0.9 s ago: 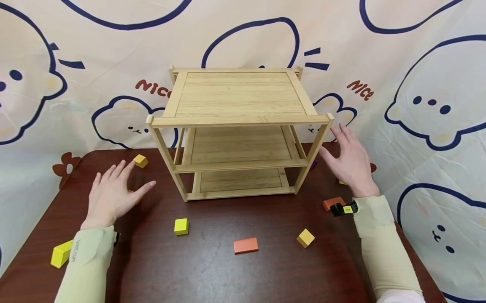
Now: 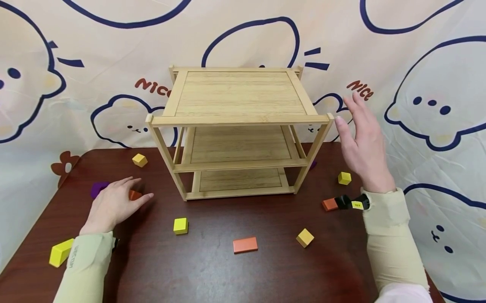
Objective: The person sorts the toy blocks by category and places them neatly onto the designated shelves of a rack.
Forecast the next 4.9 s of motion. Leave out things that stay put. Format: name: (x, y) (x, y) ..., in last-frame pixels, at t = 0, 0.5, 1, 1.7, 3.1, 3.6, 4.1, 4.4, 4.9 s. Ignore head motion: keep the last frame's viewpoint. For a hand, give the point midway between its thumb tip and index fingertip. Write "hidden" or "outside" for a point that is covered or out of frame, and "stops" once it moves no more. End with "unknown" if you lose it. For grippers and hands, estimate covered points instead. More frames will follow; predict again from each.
orange rectangular block: (134, 196) (134, 196) (134, 197) (134, 192) (153, 183) (159, 182) (161, 187) (165, 188) (175, 185)
left hand: (142, 188) (139, 195) (133, 198) (131, 193) (151, 184) (159, 184) (161, 189) (165, 190) (178, 187)
right hand: (335, 107) (315, 97) (293, 104) (288, 107) unknown

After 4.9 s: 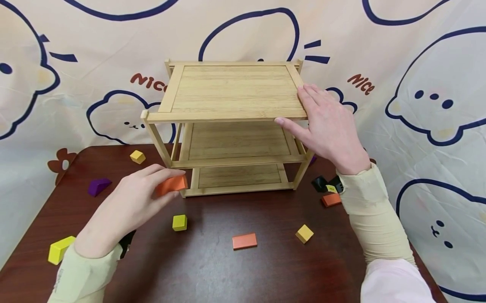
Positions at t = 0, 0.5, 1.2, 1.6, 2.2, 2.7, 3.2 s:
orange rectangular block: (172, 183) (180, 178) (187, 158) (191, 142) (190, 102) (193, 88) (198, 94)
left hand: (176, 185) (184, 178) (190, 161) (194, 142) (193, 103) (199, 86) (203, 92)

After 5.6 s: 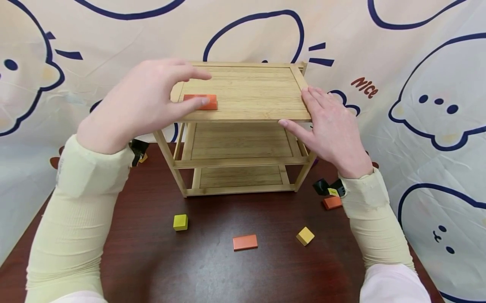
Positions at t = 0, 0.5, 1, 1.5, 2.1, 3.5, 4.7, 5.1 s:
left hand: (204, 89) (201, 105) (195, 120) (194, 133) (180, 151) (126, 148) (134, 153) (139, 150)

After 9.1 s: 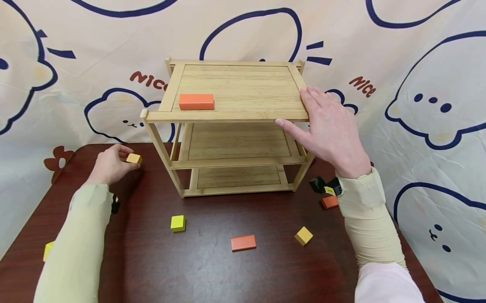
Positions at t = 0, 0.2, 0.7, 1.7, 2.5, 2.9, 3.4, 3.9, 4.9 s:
small golden-yellow block: (134, 159) (135, 158) (136, 159) (137, 165) (136, 168) (138, 170) (142, 178) (152, 185) (182, 177)
left hand: (130, 159) (131, 158) (134, 160) (136, 167) (136, 169) (139, 171) (142, 180) (152, 188) (181, 180)

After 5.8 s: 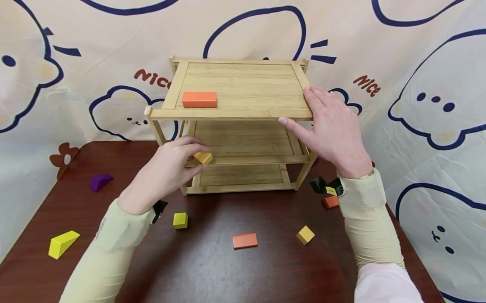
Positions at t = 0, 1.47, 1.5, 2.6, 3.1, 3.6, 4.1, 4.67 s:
small golden-yellow block: (204, 157) (206, 148) stops
left hand: (202, 160) (204, 147) (204, 147) (210, 145) (202, 155) (197, 168) (195, 180) (191, 194)

